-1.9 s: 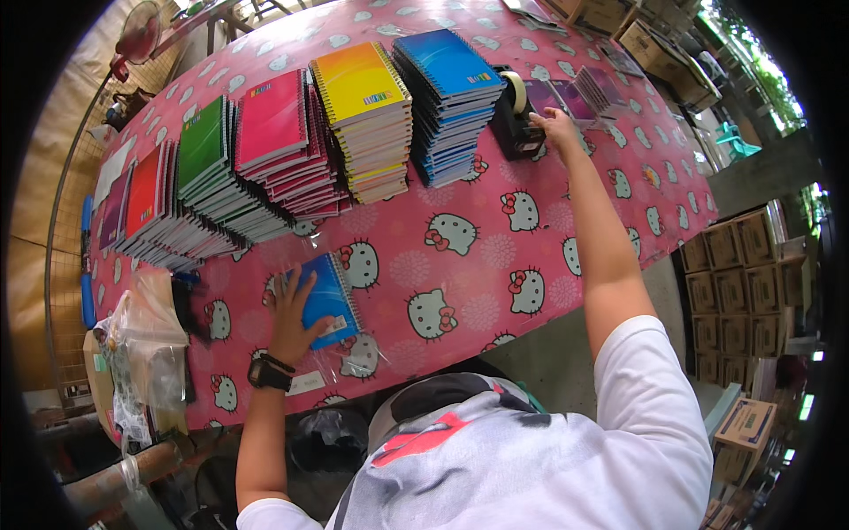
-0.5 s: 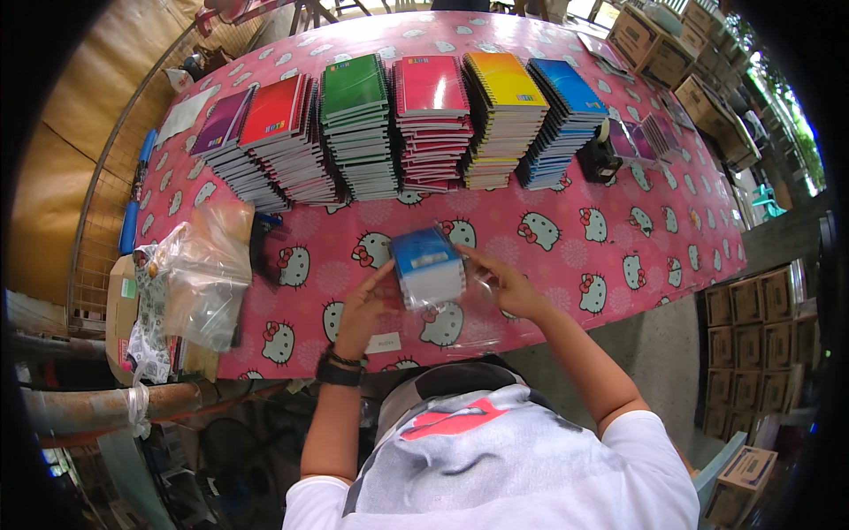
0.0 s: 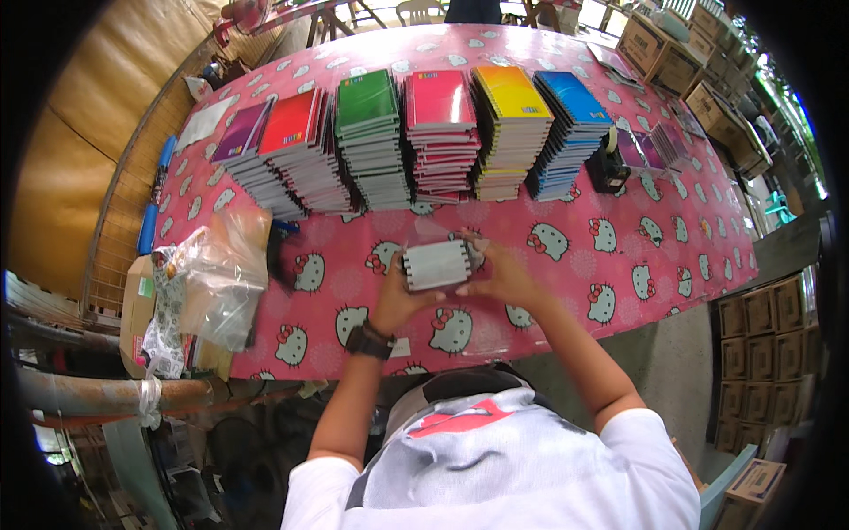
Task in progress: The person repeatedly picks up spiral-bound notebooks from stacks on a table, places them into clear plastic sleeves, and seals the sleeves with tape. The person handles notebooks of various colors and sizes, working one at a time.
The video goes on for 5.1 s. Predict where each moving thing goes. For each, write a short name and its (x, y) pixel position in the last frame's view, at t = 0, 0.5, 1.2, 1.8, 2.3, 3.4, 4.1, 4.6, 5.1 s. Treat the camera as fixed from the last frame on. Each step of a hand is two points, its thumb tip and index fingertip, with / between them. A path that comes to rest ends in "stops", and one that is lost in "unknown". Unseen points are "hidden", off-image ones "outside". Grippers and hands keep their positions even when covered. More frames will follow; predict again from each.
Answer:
left hand: (443, 293)/(410, 236) (421, 311)/(387, 268) (402, 316)/(416, 274) (402, 321)/(417, 275) (417, 317)/(424, 269) (412, 324)/(422, 281) (425, 323)/(441, 275) (438, 288)/(440, 266) (437, 294)/(418, 242)
right hand: (461, 285)/(463, 232) (479, 292)/(463, 255) (478, 307)/(444, 278) (467, 319)/(432, 282) (453, 252)/(453, 234) (612, 162)/(613, 168) (437, 253)/(456, 250) (450, 280)/(449, 268) (441, 258)/(439, 251)

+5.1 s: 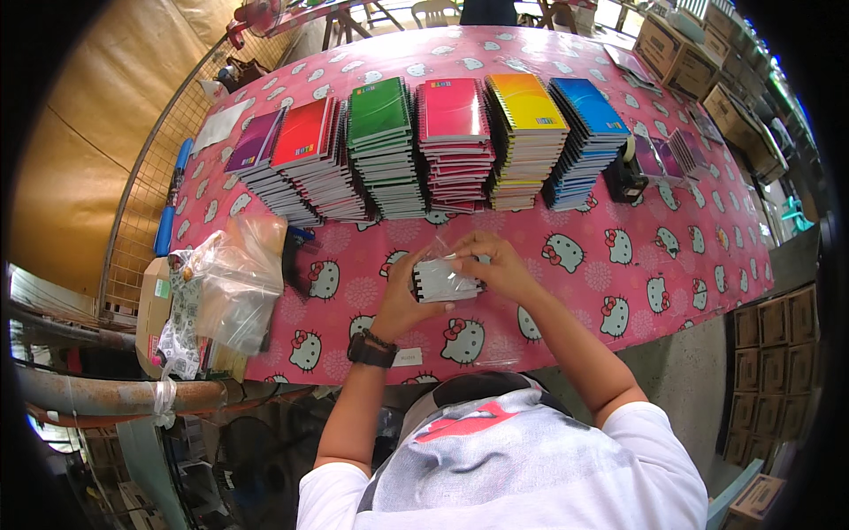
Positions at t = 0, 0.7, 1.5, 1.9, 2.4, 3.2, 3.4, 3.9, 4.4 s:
plastic-wrapped notebook bundle: (444, 280) (446, 279) (443, 286) (441, 285) (448, 282) (495, 252) (506, 272) (511, 276) (513, 273)
left hand: (449, 306)/(431, 253) (435, 272)/(405, 247) (465, 316)/(449, 274) (468, 318)/(450, 274) (473, 324)/(463, 272) (492, 293)/(441, 218) (510, 302)/(474, 229) (514, 308)/(483, 243) (492, 324)/(478, 271)
right hand: (454, 270)/(452, 263) (448, 273)/(453, 259) (635, 174)/(637, 178) (630, 202)/(628, 206) (443, 274)/(464, 256) (528, 306)/(518, 279) (519, 299)/(519, 246) (558, 274)/(558, 222) (559, 312)/(544, 277)

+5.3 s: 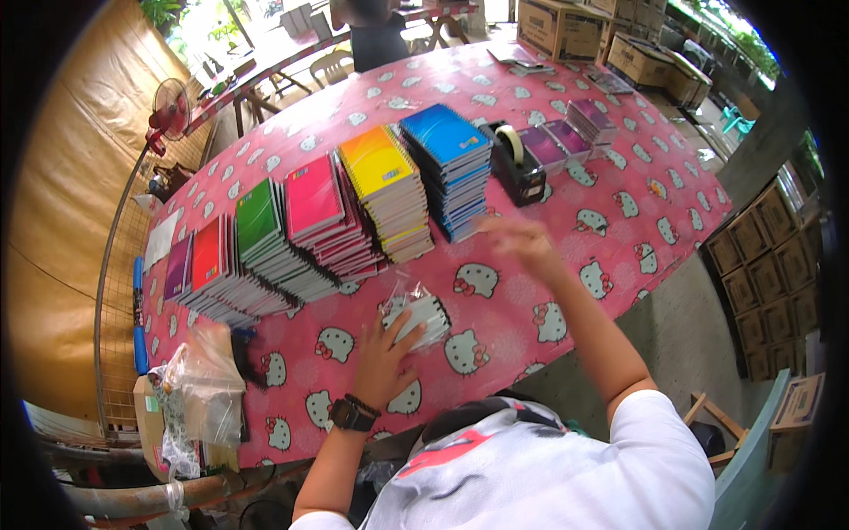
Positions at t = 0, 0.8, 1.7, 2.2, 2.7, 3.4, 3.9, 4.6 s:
plastic-wrapped notebook bundle: (418, 319) (419, 313) (391, 337) (408, 331) (411, 322) (420, 322) (419, 330) (424, 321)
left hand: (412, 369)/(424, 326) (419, 367)/(429, 322) (415, 359)/(399, 325) (423, 311)/(423, 297) (409, 313)/(404, 294) (415, 303)/(414, 285) (427, 336)/(423, 308) (425, 332)/(401, 304)
right hand: (501, 253)/(482, 231) (513, 206)/(515, 212) (455, 330)/(456, 309) (441, 327)/(438, 281) (396, 285)/(392, 271) (433, 300)/(428, 291) (444, 339)/(428, 311) (422, 301)/(424, 289)

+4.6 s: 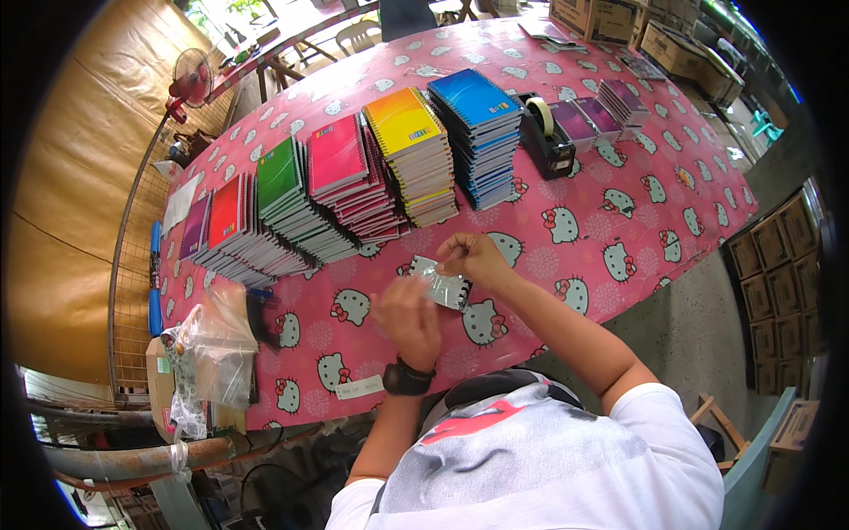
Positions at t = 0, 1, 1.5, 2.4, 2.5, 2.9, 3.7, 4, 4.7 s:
plastic-wrapped notebook bundle: (440, 284) (453, 269) (433, 281) (586, 205) (599, 179) (598, 95) (542, 114) stops
clear plastic sheet: hidden hidden hidden hidden hidden hidden (222, 360) (206, 361) (377, 352)
left hand: (440, 298)/(417, 268) (464, 321)/(445, 278) (463, 331)/(450, 276) (553, 241)/(525, 231) (570, 233)/(539, 212) (477, 292)/(460, 274) (253, 332)/(231, 327) (200, 344)/(198, 341) (360, 293)/(358, 290)
right hand: (440, 267)/(441, 255) (560, 170)/(559, 175) (436, 275)/(451, 253) (541, 278)/(575, 219) (568, 232)/(596, 182) (589, 120)/(597, 98) (397, 337)/(395, 328) (374, 343)/(368, 329) (395, 348)/(379, 339)

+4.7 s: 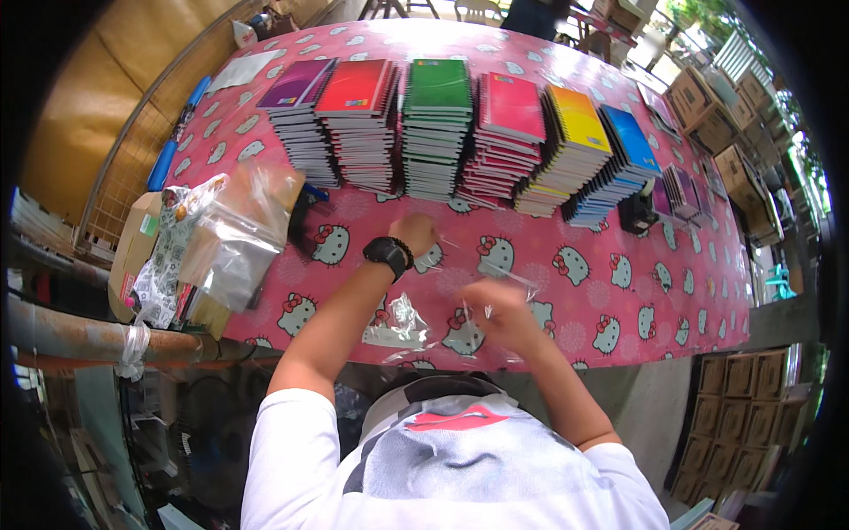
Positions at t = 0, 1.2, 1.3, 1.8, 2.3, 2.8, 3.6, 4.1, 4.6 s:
clear plastic sheet: (444, 302) (478, 315) stops
purple spiral notebooks: (295, 83) (303, 80) (301, 79) (235, 193) (439, 290) (436, 291) hidden hidden hidden
red spiral notebooks: (354, 86) (354, 86) (354, 86) (354, 86) (360, 84) (354, 94) (440, 297) (438, 296) (411, 258)
green spiral notebooks: (439, 85) (439, 85) (439, 85) (439, 85) (439, 85) (439, 85) (439, 85) (429, 90) (433, 288)
left hand: (431, 236)/(427, 232) (381, 295)/(377, 277) (371, 293)/(367, 275) (236, 227)/(207, 207) (431, 281)/(423, 275) (427, 289)/(419, 270) (413, 266)/(422, 270) (428, 280)/(417, 275) (419, 279)/(418, 273)
right hand: (472, 307)/(463, 291) (311, 101)/(317, 96) (311, 102)/(316, 97) (264, 180)/(268, 167) (377, 111)/(375, 103) (371, 114)/(366, 107) (457, 270)/(463, 265) (447, 112)/(442, 94) (445, 313)/(456, 310)

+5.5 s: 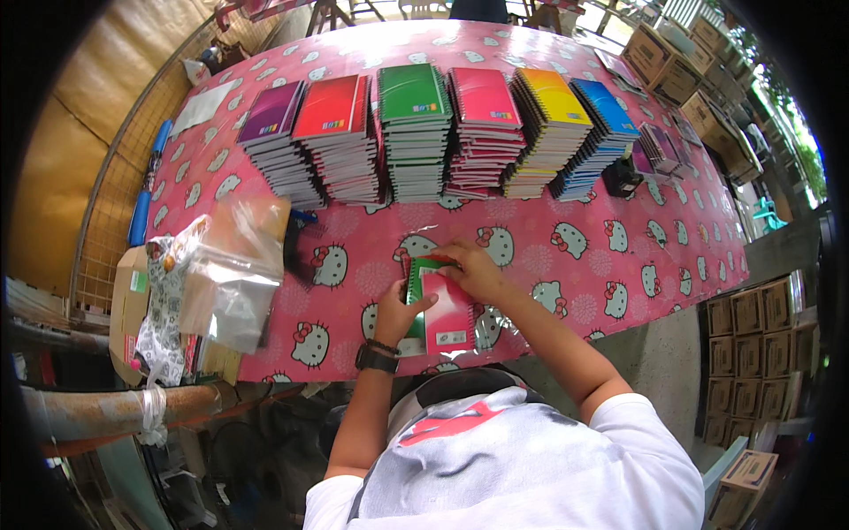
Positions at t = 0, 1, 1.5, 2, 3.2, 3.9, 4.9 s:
green spiral notebooks: (418, 285) (412, 277) (432, 266) (416, 266) hidden hidden hidden
pink spiral notebooks: (447, 311) (451, 341) hidden hidden hidden hidden hidden
yellow spiral notebooks: (553, 97) (445, 289) (431, 314) (432, 338) hidden hidden hidden
blue spiral notebooks: (604, 107) (604, 107) (600, 104) (457, 283) (450, 286) (449, 281) (456, 288)
left hand: (429, 293)/(417, 283) (388, 271)/(414, 278) (424, 297)/(413, 277) (410, 285)/(414, 280) (455, 313)/(429, 272) (445, 285)/(440, 280) (439, 281)/(420, 267)
right hand: (448, 266)/(439, 250) (479, 275)/(469, 267) (613, 114)/(629, 114) (500, 262)/(493, 254) (455, 313)/(458, 260) (502, 272)/(511, 260) (502, 296)/(506, 262)

